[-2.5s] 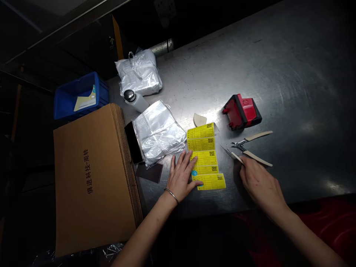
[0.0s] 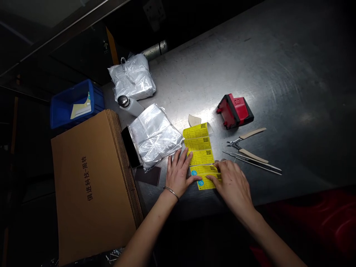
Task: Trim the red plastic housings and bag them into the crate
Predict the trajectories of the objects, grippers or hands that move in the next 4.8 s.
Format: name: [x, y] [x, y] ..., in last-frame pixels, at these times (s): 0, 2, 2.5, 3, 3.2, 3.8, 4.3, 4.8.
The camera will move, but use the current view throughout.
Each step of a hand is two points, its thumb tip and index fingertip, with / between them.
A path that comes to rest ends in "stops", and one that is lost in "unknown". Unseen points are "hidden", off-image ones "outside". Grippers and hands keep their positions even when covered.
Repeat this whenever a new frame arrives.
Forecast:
yellow label sheet: [198, 144] [54, 106] [54, 106] [54, 106] [54, 106] [54, 106] hidden hidden
yellow label with blue sticker: [204, 171] hidden [42, 98] [75, 100] [75, 100] [75, 100] hidden hidden
yellow label with blue sticker: [208, 182] hidden hidden [133, 151] [134, 161] [186, 246] [178, 256] [153, 258]
left hand: [201, 176]/[193, 153] [81, 120]/[79, 111] [43, 93]/[44, 94] [95, 126]/[95, 116] [124, 162]/[130, 171] [173, 239]/[178, 241] [166, 261]/[159, 252] [163, 261]/[153, 257]

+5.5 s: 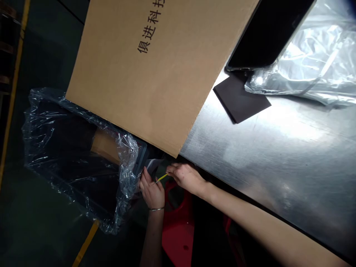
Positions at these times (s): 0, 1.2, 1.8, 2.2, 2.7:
yellow label with blue sticker: [162, 177] hidden [149, 165] [150, 164] [151, 168]
left hand: [155, 178]/[145, 166] [156, 186]/[150, 172] [156, 182]/[154, 173] [157, 178]/[155, 170] [163, 188]/[164, 175]
right hand: [166, 178]/[166, 174] [154, 181]/[146, 174] [182, 203]/[178, 196] [187, 204]/[185, 197] [196, 204]/[193, 198]

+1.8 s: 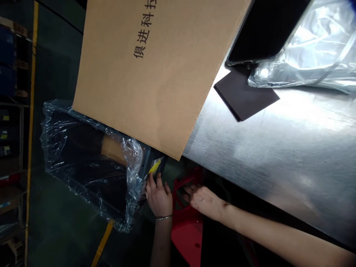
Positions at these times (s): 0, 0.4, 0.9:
left hand: [162, 183]/[160, 174] [163, 179]/[161, 171] [169, 189]/[169, 176]
right hand: [190, 203]/[186, 196] [195, 203]/[193, 197] [204, 204]/[200, 197]

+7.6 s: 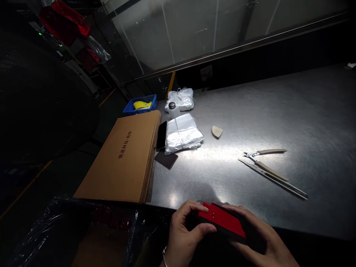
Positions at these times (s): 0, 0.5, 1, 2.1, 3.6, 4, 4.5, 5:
red and black plastic housing: [222, 222] [226, 220] [229, 209] [218, 211] [217, 206] [218, 208] stops
left hand: [217, 227]/[207, 214] [220, 222]/[211, 210] [224, 216]/[211, 205] [214, 219]/[207, 219] [220, 224]/[221, 219] [222, 228]/[222, 220] [223, 235]/[230, 228] [223, 230]/[221, 221]
right hand: [230, 234]/[224, 210] [232, 234]/[226, 207] [238, 221]/[236, 192] [220, 224]/[220, 190] [232, 209]/[220, 184] [232, 216]/[222, 185] [225, 218]/[219, 188] [233, 226]/[225, 188]

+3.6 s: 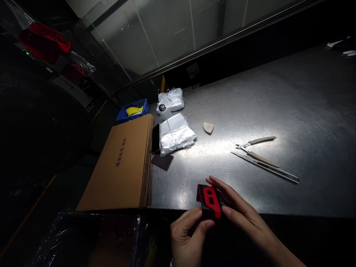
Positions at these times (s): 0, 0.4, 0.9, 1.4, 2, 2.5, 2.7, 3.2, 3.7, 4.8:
red and black plastic housing: [209, 202] [210, 204] [211, 205] [212, 205] [215, 202] [223, 207] [222, 205] [217, 201] [221, 204] [206, 198]
left hand: [213, 219]/[214, 213] [215, 222]/[215, 215] [218, 229]/[222, 222] [216, 224]/[214, 216] [214, 208]/[214, 215] [220, 219]/[222, 218] unknown
right hand: [223, 203]/[212, 180] [223, 210]/[213, 181] [218, 213]/[211, 184] [225, 219]/[216, 183] [222, 214]/[220, 184] [225, 223]/[227, 182] unknown

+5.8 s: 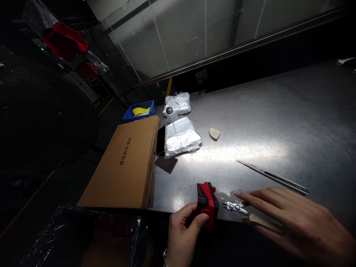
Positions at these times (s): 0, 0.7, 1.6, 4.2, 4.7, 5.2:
red and black plastic housing: [207, 204] [208, 210] [209, 210] hidden [184, 194] [183, 193]
beige-handled cutting pliers: [251, 214] [248, 221] [250, 222] [235, 184] [241, 182] [237, 200]
right hand: [251, 217]/[235, 195] [253, 218]/[234, 205] [255, 220]/[236, 206] [232, 192]/[233, 167] [230, 187]/[229, 174] [229, 204]/[219, 187]

